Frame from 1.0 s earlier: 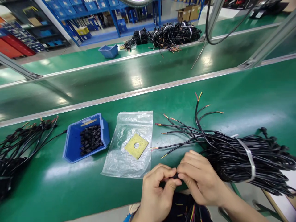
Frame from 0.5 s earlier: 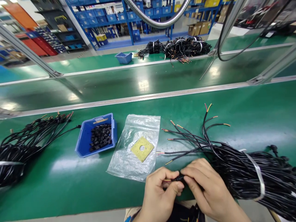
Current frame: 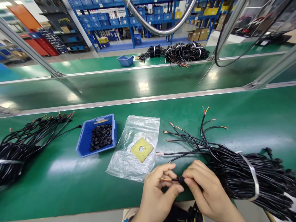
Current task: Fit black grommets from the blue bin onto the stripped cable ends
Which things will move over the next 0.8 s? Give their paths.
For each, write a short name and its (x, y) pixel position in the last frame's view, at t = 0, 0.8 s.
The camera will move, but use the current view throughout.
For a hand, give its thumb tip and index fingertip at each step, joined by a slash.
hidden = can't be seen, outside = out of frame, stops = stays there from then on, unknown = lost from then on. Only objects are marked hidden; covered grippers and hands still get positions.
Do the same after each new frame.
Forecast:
left hand: (183, 186)/(177, 168) (176, 177)/(167, 167)

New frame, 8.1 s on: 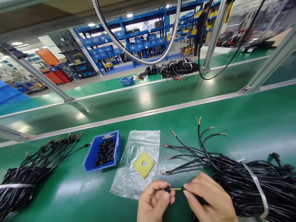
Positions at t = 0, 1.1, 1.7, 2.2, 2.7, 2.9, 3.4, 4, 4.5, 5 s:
black grommet: hidden (170, 191) (178, 196) (180, 195) (181, 194) (182, 197) (183, 198) (186, 200) (187, 200) (185, 197)
black cable with stripped end: (182, 189) (183, 194) (183, 195) (185, 196) (186, 194) (186, 197) (186, 198) (188, 199) stops
right hand: (191, 188)/(187, 192) (190, 192)/(187, 198) (189, 192)/(183, 197) (189, 194)/(189, 204) (189, 192)/(187, 198) (190, 194)/(192, 208) (191, 194)/(191, 207) (192, 195)/(191, 207) (192, 193)/(193, 204) (192, 193)/(191, 203)

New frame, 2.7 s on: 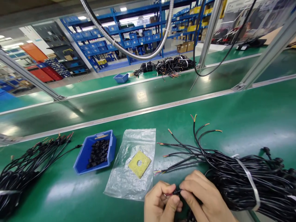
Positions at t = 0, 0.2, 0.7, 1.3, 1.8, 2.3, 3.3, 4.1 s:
black grommet: (177, 192) (177, 195) (179, 196) (181, 197) (182, 197) (181, 195) (180, 191) hidden
black cable with stripped end: (181, 192) (181, 195) (181, 196) (183, 197) (184, 197) (184, 195) (184, 192) (184, 210)
left hand: (178, 197)/(175, 192) (179, 198)/(179, 195) (181, 197)/(181, 199) (182, 200)/(184, 205) (183, 198)/(185, 201) (181, 199)/(174, 175) (174, 191)/(163, 174) (166, 195)/(168, 181)
right hand: (184, 190)/(182, 196) (185, 192)/(187, 205) (186, 192)/(186, 204) (187, 192)/(186, 204) (188, 191)/(188, 201) (187, 191)/(186, 200) (186, 189)/(183, 196) (190, 201)/(193, 211)

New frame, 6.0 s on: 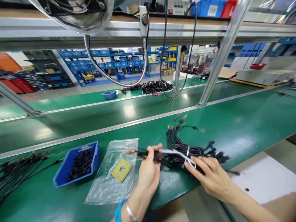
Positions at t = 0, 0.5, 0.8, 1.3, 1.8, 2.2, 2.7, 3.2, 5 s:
tied bundle of black cables: (187, 158) (182, 160) (180, 159) (171, 161) (169, 159) (172, 159) (175, 160) stops
left hand: (151, 142)/(158, 146) (150, 170)/(151, 170) (149, 175)/(150, 174) (136, 207)/(135, 188) (125, 198)/(130, 198) (125, 200)/(130, 204) (138, 203)/(141, 191) (127, 200)/(133, 195) (88, 167)/(94, 163)
right hand: (204, 168)/(188, 164) (195, 164)/(185, 149) (163, 177)/(154, 164) (162, 182)/(152, 180) (157, 187)/(150, 182) (156, 194)/(154, 189) (160, 180)/(157, 174) (158, 202)/(158, 213) unknown

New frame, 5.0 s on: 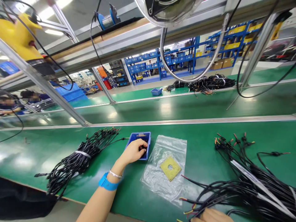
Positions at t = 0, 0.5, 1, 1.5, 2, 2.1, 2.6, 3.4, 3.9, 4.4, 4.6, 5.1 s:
black grommet: hidden (144, 146) (176, 165) (178, 177) (187, 206) (187, 207) (187, 205) (189, 209) outside outside outside outside
black cable with stripped end: hidden hidden hidden (202, 220) (204, 218) (203, 216) (202, 215) (204, 212) outside outside outside outside
left hand: (143, 151)/(148, 150) (145, 146)/(145, 144) (171, 168)/(179, 162) (177, 180)/(180, 175) (186, 212)/(184, 202) (186, 211)/(184, 202) (186, 210)/(185, 201) (189, 214)/(188, 205) outside/(201, 219) outside outside outside

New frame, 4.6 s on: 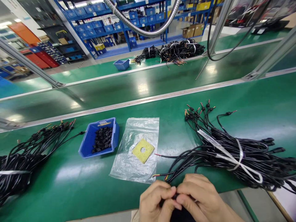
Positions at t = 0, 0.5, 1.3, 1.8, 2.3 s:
left hand: (179, 199)/(180, 197) (178, 198)/(178, 201) (180, 200)/(179, 198) (181, 197)/(177, 195) (183, 203)/(176, 183)
right hand: (182, 196)/(182, 202) (183, 192)/(185, 205) (184, 195)/(186, 206) (184, 193)/(181, 198) (184, 190)/(185, 200)

